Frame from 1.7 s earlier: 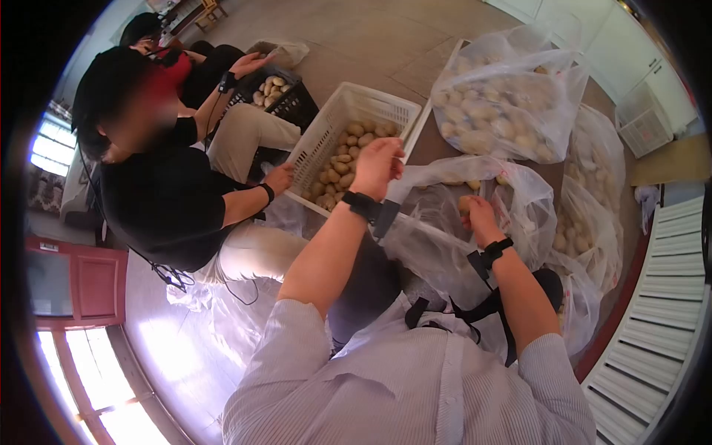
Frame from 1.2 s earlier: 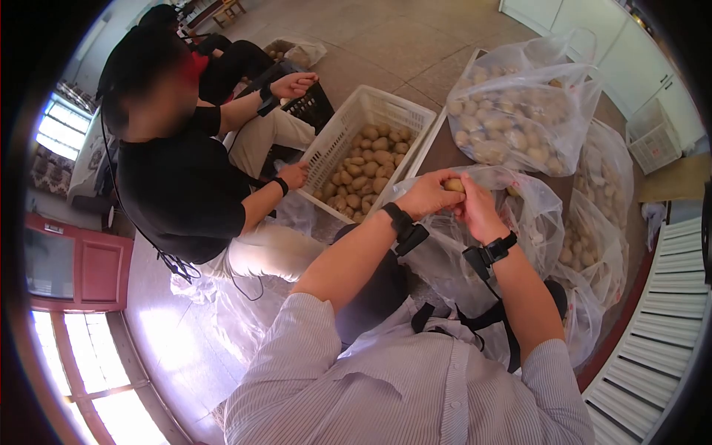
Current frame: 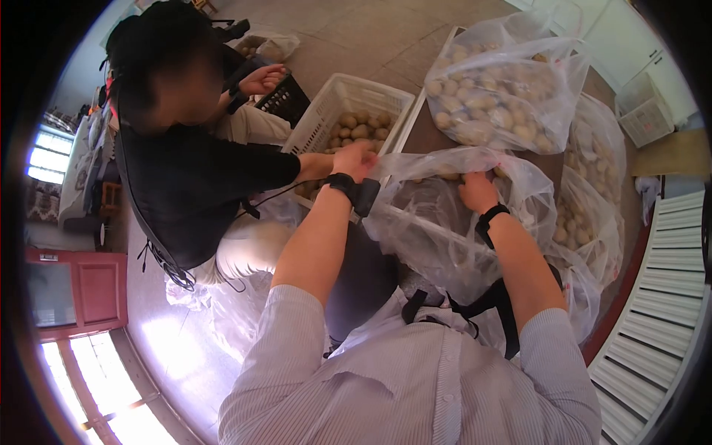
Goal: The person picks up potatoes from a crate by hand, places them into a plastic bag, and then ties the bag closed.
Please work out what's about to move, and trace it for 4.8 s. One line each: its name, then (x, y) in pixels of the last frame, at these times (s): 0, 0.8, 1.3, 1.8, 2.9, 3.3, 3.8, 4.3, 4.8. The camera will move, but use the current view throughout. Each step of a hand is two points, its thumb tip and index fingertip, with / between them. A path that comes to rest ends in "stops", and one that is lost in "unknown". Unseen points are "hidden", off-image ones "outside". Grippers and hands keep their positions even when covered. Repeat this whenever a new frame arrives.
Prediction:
potato: hidden (463, 200) (444, 182) (413, 157) hidden hidden hidden hidden hidden
potato: (449, 175) (449, 175) (449, 175) (449, 175) (453, 190) (458, 199) (456, 197) (446, 189) (438, 170)
left hand: (370, 154)/(368, 151) (384, 136)/(387, 134) (438, 177)/(436, 167) (415, 151)/(416, 149) (357, 143)/(356, 140) (380, 139)/(381, 138) (423, 160)/(425, 161) (451, 197)/(451, 181) (432, 168)/(436, 164)
right hand: (466, 186)/(467, 172) (464, 197)/(460, 188) (451, 174)/(439, 184) (446, 188)/(449, 186) (461, 206)/(457, 191) (461, 215)/(465, 201) (467, 192)/(462, 197) (462, 178)/(454, 194) (460, 182)/(447, 203)

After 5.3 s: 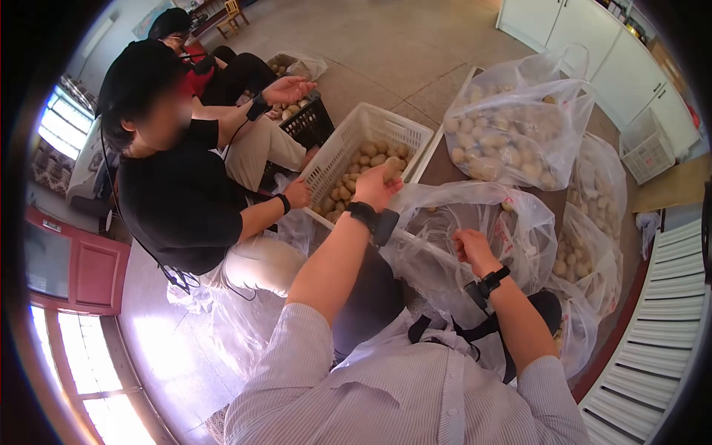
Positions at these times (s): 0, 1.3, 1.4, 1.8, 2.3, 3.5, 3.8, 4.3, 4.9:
potato: hidden hidden hidden hidden (464, 222) (452, 205) (450, 204) (450, 198) (383, 173)
left hand: (385, 163)/(390, 163) (406, 163)/(408, 160) (424, 173)/(427, 172) (438, 192)/(440, 196) (438, 196)/(441, 196) (447, 192)/(447, 195) (447, 192)/(446, 195) (445, 183)/(447, 189) (373, 167)/(378, 169)
right hand: (460, 230)/(455, 240) (436, 218)/(432, 202) (435, 216)/(433, 202) (443, 221)/(441, 209) (464, 220)/(461, 213) (498, 209)/(501, 203) (502, 207)/(504, 208) (496, 219)/(500, 211) (486, 225)/(481, 218)

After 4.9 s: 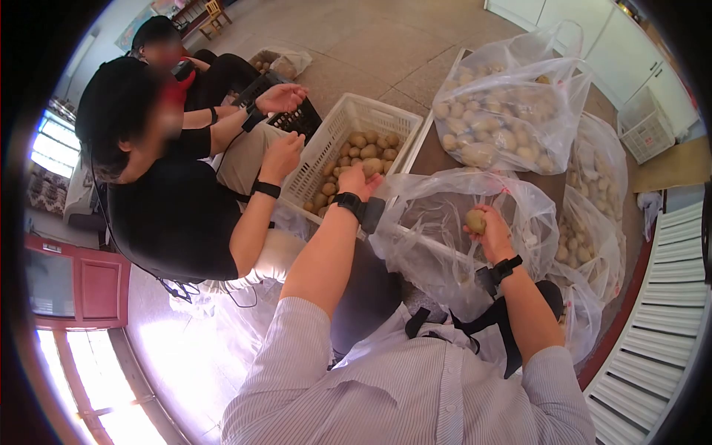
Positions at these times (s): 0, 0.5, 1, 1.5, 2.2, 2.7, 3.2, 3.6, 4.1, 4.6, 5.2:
potato: (476, 220) (473, 229) (459, 209) (429, 174) (373, 167) (364, 172) hidden hidden hidden hidden hidden
potato: hidden hidden hidden hidden (473, 207) (473, 207) (470, 208) (467, 210) (467, 213) (463, 215) (442, 192)
left hand: (360, 161)/(365, 163) (361, 159)/(364, 158) (446, 192)/(444, 183) (438, 180)/(435, 172) (372, 161)/(373, 162) (364, 167)/(368, 167) (370, 153)/(373, 154) (437, 183)/(440, 190) (440, 188)/(442, 194) (449, 195)/(448, 195) (443, 184)/(446, 182)
right hand: (481, 215)/(476, 208) (475, 227)/(472, 217) (473, 196)/(452, 211) (463, 218)/(480, 215) (452, 264)/(461, 265) (471, 223)/(478, 207) (471, 218)/(473, 198) (469, 222)/(472, 199) (470, 223)/(472, 209) (472, 204)/(461, 216) (462, 201)/(454, 217)

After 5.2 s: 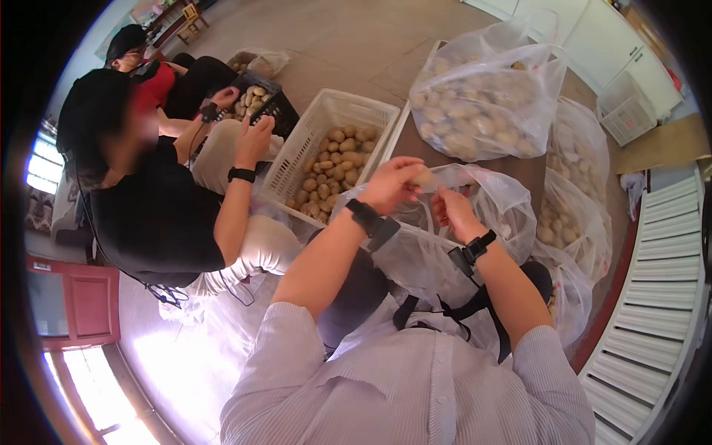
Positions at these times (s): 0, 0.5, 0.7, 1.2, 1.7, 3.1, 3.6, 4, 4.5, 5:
thin translucent plastic bag: (445, 231) (445, 231) (445, 231) (445, 231) (445, 231) (445, 231) (445, 231) (453, 229) (447, 232) (431, 227)
potato: (421, 176) (358, 158) (353, 158) (351, 160) hidden hidden hidden hidden hidden hidden
potato: hidden hidden hidden hidden hidden (440, 201) (357, 150) (359, 163) (360, 173) hidden
left hand: (421, 168)/(424, 167) (353, 150)/(359, 150) (347, 151)/(353, 151) (342, 155)/(347, 153) (350, 146)/(353, 146) (446, 215)/(451, 188) (372, 145)/(364, 143) (387, 159)/(379, 168) (443, 233)/(426, 206) (456, 253)/(444, 226)
right hand: (442, 186)/(435, 202) (466, 191)/(469, 176) (464, 188)/(469, 179) (460, 193)/(467, 187) (469, 197)/(471, 195) (459, 188)/(436, 202) (462, 225)/(455, 230) (472, 253)/(491, 234) (471, 244)/(493, 222) (444, 236)/(442, 234)

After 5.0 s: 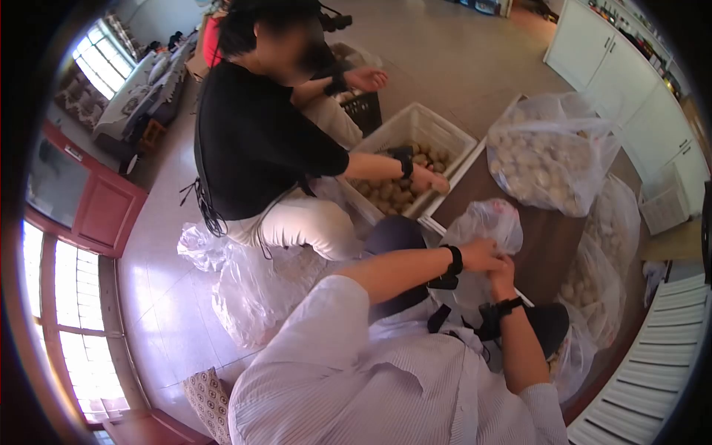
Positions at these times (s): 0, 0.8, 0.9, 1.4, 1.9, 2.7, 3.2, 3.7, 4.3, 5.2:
thin translucent plastic bag: (481, 247) (469, 167) (448, 156) (273, 231) (220, 302) hidden hidden hidden (227, 265) (227, 265)
left hand: (501, 270)/(494, 248) (455, 144)/(456, 132) (434, 123)/(431, 115) (200, 207)/(209, 197) (188, 291)/(188, 294) (506, 250)/(534, 195) unknown
right hand: (491, 257)/(489, 255) (556, 219)/(555, 205) (557, 228)/(554, 217) (541, 235)/(538, 230) (540, 248)/(541, 244) (575, 223)/(578, 226) unknown

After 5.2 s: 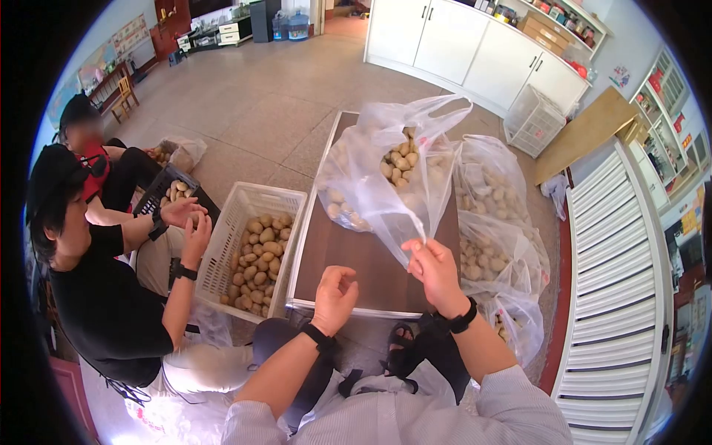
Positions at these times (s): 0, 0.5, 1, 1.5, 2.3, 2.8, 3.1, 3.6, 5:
large plastic bag of potatoes: (384, 172) (386, 187) (394, 206) (405, 231) (399, 265) (386, 245) (385, 239) (385, 236) (383, 231)
left hand: (353, 285)/(351, 274) (373, 303)/(361, 269) (389, 317)/(392, 281) (392, 333)/(416, 306) (368, 362)/(364, 359) (320, 338)/(314, 328) (321, 333)/(313, 319) (342, 313)/(339, 289) (366, 310)/(362, 312)
right hand: (415, 245)/(406, 251) (398, 309)/(406, 317) (415, 350)/(430, 355) (431, 420)/(451, 419) outside/(437, 444) (386, 390)/(389, 376) (387, 327)/(393, 313) (385, 305)/(390, 292) (393, 273)/(397, 273)

